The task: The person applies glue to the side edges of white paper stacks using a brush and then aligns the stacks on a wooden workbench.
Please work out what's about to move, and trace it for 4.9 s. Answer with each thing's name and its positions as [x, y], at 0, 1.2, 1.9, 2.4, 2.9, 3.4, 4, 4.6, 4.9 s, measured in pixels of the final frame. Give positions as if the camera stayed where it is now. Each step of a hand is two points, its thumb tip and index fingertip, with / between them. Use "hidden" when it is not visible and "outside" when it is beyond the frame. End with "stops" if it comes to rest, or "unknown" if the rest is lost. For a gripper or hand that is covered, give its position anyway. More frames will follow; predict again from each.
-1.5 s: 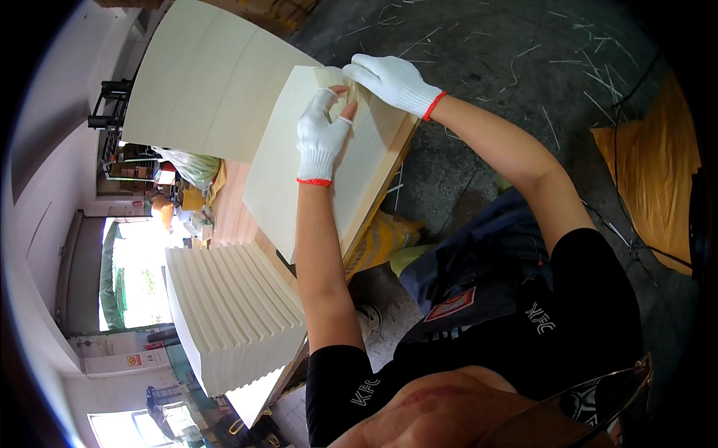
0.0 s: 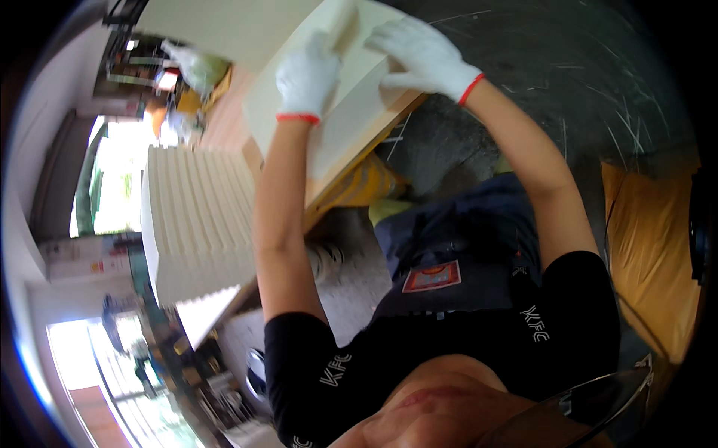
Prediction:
batch of white paper sheets: [301, 62] [181, 147] [179, 88] [109, 216] [155, 223] stops
left hand: [326, 60]/[315, 43] [139, 174]/[130, 163] [64, 187]/[33, 201] [105, 298]/[105, 288] [163, 291]/[151, 279] stops
right hand: [387, 76]/[373, 39] [282, 182]/[265, 131] [107, 107]/[87, 56] [102, 208]/[103, 201] [156, 254]/[148, 223] [164, 244]/[160, 222] [161, 249]/[152, 229] [160, 255]/[154, 238] [164, 250]/[155, 231]

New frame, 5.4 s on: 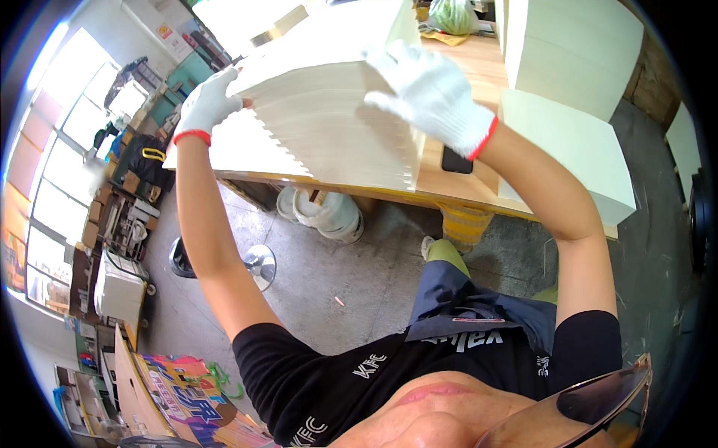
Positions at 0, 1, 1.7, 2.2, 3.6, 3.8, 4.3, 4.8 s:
left hand: [248, 97]/[242, 67] [597, 175]/[606, 173] [606, 191]/[614, 178] [608, 192]/[616, 183] stops
right hand: [381, 100]/[372, 54] [621, 179]/[624, 185] [635, 187]/[627, 184] stops

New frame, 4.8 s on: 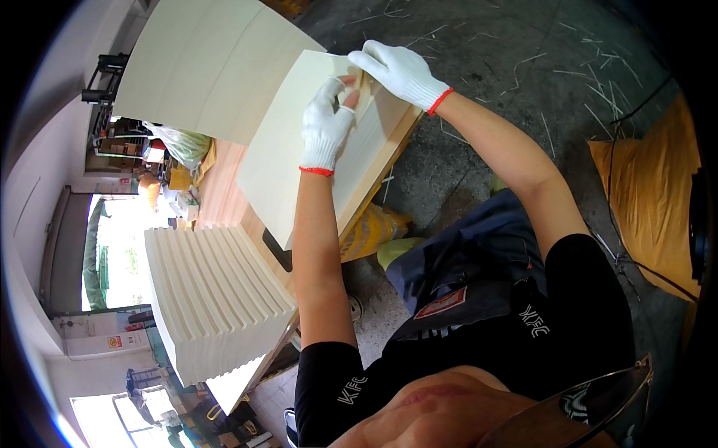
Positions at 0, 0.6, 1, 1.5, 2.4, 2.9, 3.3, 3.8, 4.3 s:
left hand: [355, 93]/[350, 82] [355, 92]/[351, 81] [362, 98]/[353, 84] [340, 89]/[345, 72] [365, 100]/[355, 84] stops
right hand: [358, 59]/[367, 61] [359, 58]/[369, 61] [360, 61]/[369, 62] [374, 74]/[390, 64] [362, 60]/[369, 61] stops

